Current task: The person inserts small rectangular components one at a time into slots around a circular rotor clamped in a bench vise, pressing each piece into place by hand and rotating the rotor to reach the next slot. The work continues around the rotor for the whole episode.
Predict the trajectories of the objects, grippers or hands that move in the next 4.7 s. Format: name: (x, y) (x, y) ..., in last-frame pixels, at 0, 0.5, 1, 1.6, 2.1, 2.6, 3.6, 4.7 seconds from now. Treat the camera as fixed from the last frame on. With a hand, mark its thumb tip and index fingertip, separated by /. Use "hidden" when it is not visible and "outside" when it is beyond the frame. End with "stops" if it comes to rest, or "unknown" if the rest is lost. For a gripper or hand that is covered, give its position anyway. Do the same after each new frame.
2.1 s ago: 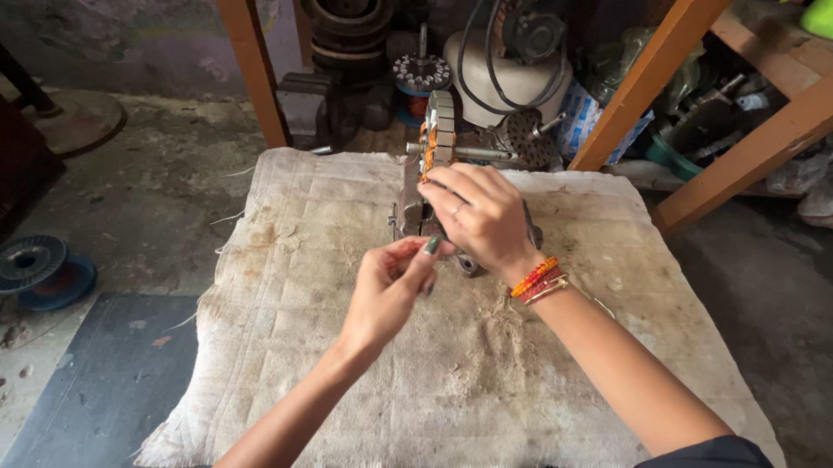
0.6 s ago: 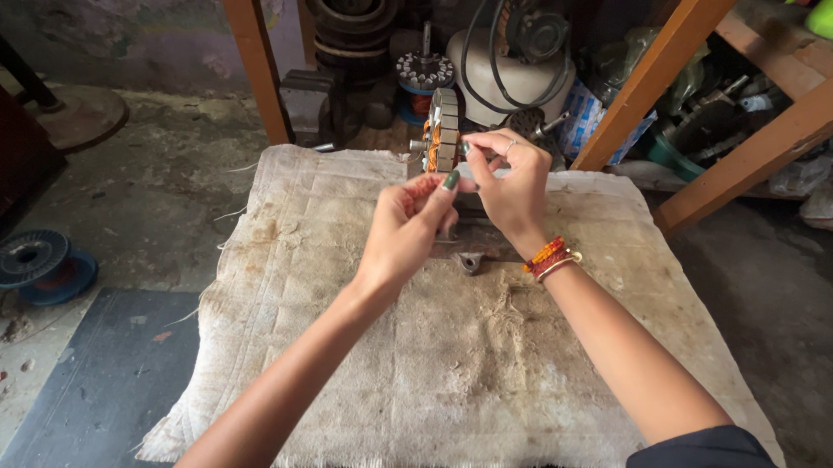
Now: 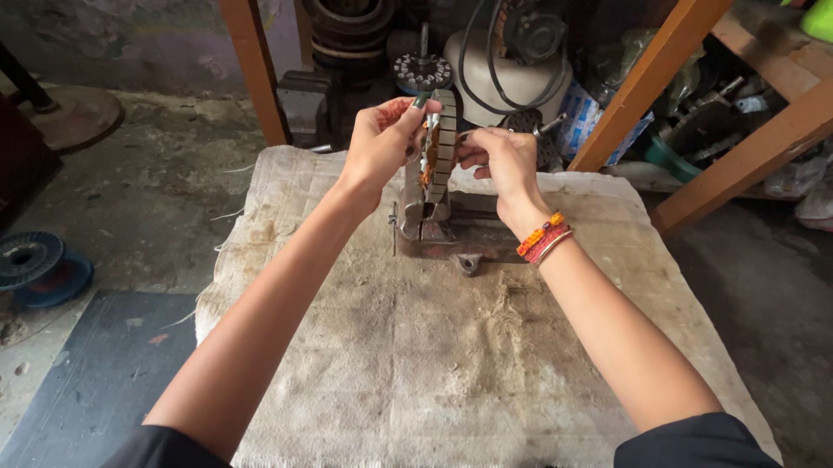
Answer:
thin copper wire: (444, 122) (430, 151) (431, 176) (455, 163) (444, 140) (445, 132) (433, 144) (419, 202)
left hand: (423, 104)/(440, 111) (384, 180)/(400, 185) (423, 199)/(436, 201) (440, 183)/(453, 184) (422, 136)/(423, 130) (425, 118)/(421, 115) (397, 152)/(397, 152) (405, 221)/(413, 202)
right hand: (474, 135)/(460, 140) (477, 129)/(470, 118) (437, 163)/(433, 158) (463, 146)/(463, 142) (465, 149)/(459, 147) (468, 145)/(456, 147) (466, 145)/(457, 149) (446, 189)/(433, 158)

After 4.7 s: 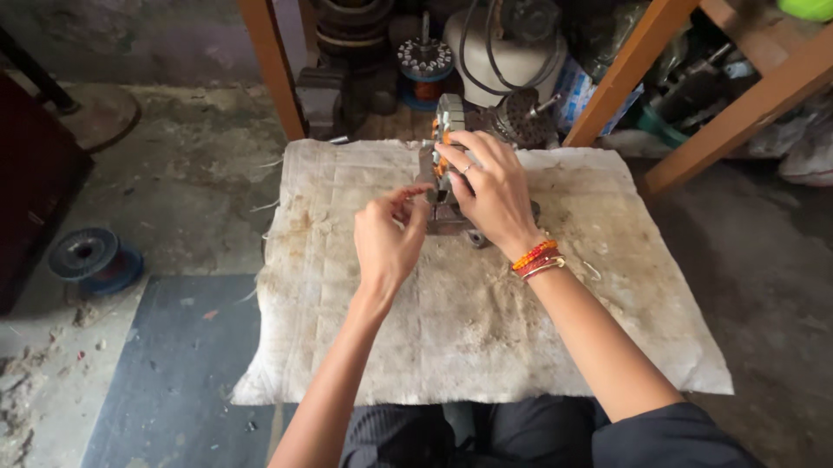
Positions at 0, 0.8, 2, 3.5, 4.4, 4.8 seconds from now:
thin copper wire: (431, 186) (453, 158) (449, 153) (442, 162) (450, 201) (443, 201)
left hand: (419, 204)/(425, 186) (422, 180)/(422, 167) (424, 164)/(422, 153) (406, 181)/(407, 174) (451, 235)/(452, 218) (448, 239)/(448, 220)
right hand: (455, 174)/(442, 147) (479, 147)/(475, 143) (473, 158)/(469, 154) (483, 159)/(477, 152) (451, 182)/(445, 175) (444, 186)/(437, 177)

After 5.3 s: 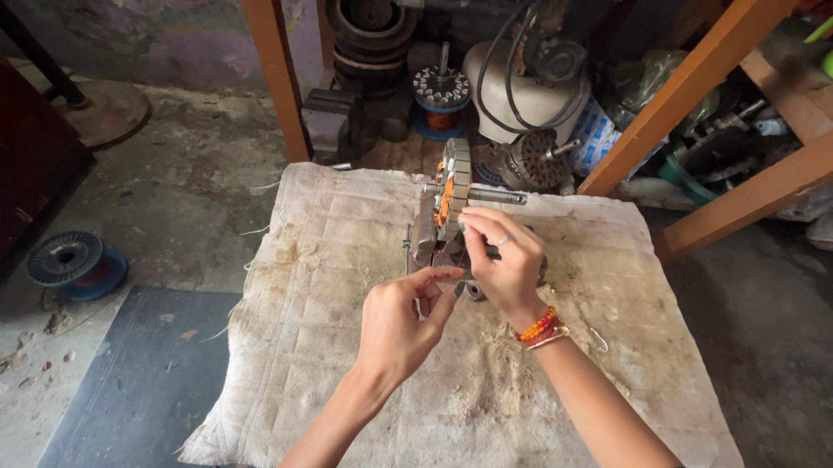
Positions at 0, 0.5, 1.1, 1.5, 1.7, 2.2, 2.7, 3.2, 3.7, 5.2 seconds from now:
thin copper wire: (462, 250) (464, 218) (446, 181) (433, 215) (419, 238) (455, 235) (457, 206) (447, 180) (436, 196) (460, 187)
left hand: (452, 295)/(456, 273) (432, 250)/(444, 236) (416, 176)/(421, 173) (389, 237)/(392, 236) (405, 261)/(408, 250) (440, 276)/(449, 261) (436, 229)/(441, 228) (421, 174)/(425, 175) (397, 206)/(400, 206) (445, 196)/(447, 187)
right hand: (470, 224)/(465, 216) (485, 205)/(480, 196) (482, 187)/(473, 185) (481, 208)/(476, 197) (446, 231)/(434, 220) (468, 214)/(464, 204) (478, 198)/(472, 193) (477, 188)/(468, 187) (474, 189)/(470, 184) (482, 191)/(473, 190)

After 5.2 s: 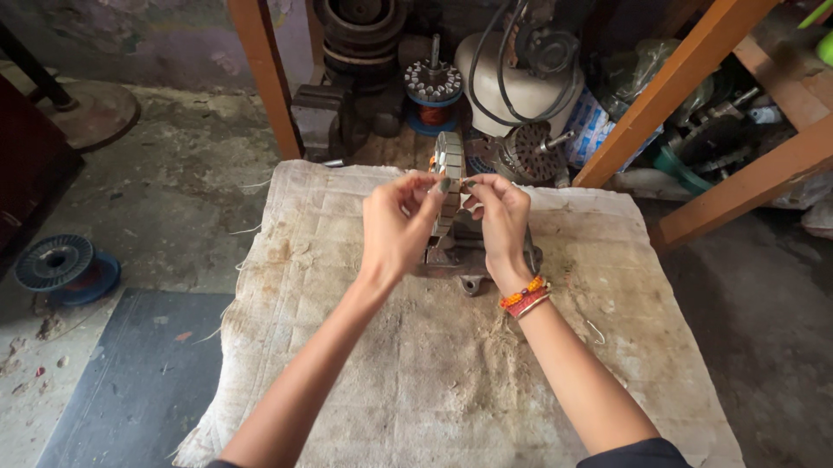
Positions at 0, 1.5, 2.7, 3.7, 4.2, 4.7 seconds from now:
thin copper wire: (454, 182) (457, 233) (460, 283) stops
left hand: (438, 191)/(441, 182) (453, 262)/(456, 256) (456, 335)/(461, 324) (458, 333)/(454, 330) stops
right hand: (476, 185)/(467, 184) (458, 213)/(453, 203) (486, 250)/(483, 239) (571, 264)/(568, 243) (577, 253)/(582, 226) (577, 268)/(574, 243)

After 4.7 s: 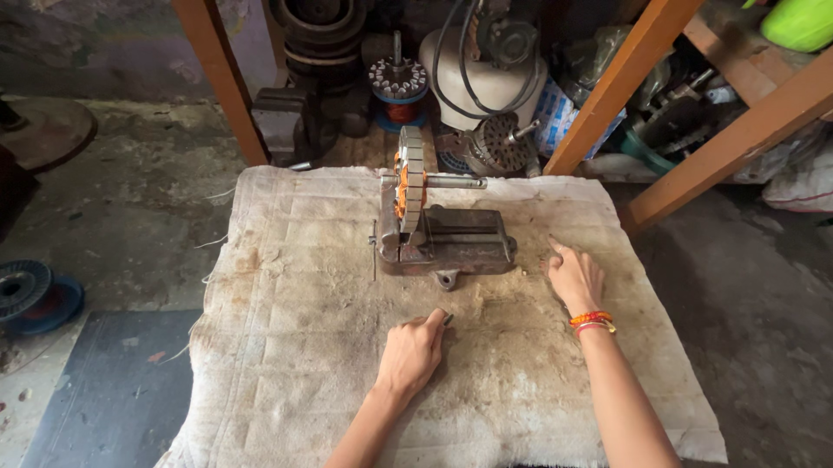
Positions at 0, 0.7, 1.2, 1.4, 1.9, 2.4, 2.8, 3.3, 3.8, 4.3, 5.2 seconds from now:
thin copper wire: (437, 276) (439, 274) (438, 274) (438, 274) (437, 273) (441, 272) (442, 272) (445, 268) (456, 226) (456, 211) (410, 167)
left hand: (440, 326)/(437, 325) (441, 323)/(438, 321) (441, 324)/(439, 321) (441, 324)/(439, 322) (440, 321)/(439, 319) (442, 321)/(441, 319) (444, 322)/(442, 320) (454, 337)/(451, 333) (482, 248)/(465, 244) (464, 241)/(461, 226) (382, 163)/(386, 163)
right hand: (555, 256)/(550, 231) (550, 247)/(557, 215) (546, 252)/(548, 223) (550, 247)/(548, 217) (594, 237)/(583, 230) (583, 240)/(571, 228) (551, 229)/(545, 204) (433, 214)/(427, 205) (444, 203)/(442, 192) (449, 187)/(443, 181) (439, 171)/(434, 166)

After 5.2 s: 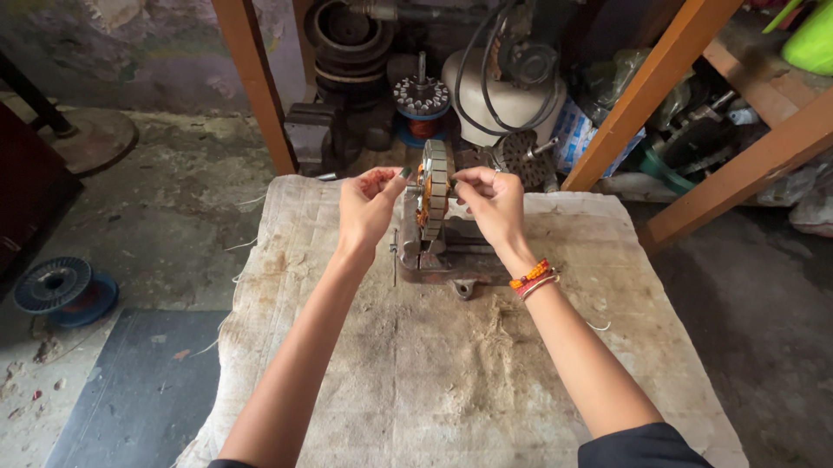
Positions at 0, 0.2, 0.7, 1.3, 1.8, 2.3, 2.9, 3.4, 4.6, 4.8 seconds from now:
thin copper wire: (431, 179) (424, 190) (426, 242) (447, 211) (426, 178) (421, 229) (454, 233) (432, 174) (458, 241) (461, 217)
left hand: (404, 176)/(408, 176) (382, 202)/(380, 203) (424, 263)/(426, 259) (428, 235)/(434, 237) (397, 180)/(408, 181) (399, 257)/(407, 260) (439, 261)/(453, 258) (407, 177)/(420, 172) (451, 268)/(468, 271) (451, 243)/(463, 244)
right hand: (459, 184)/(453, 179) (463, 185)/(459, 174) (430, 234)/(424, 224) (464, 194)/(458, 188) (458, 181)/(450, 180) (454, 214)/(443, 205) (465, 205)/(460, 197) (458, 182)/(451, 177) (465, 213)/(458, 203) (468, 196)/(461, 189)

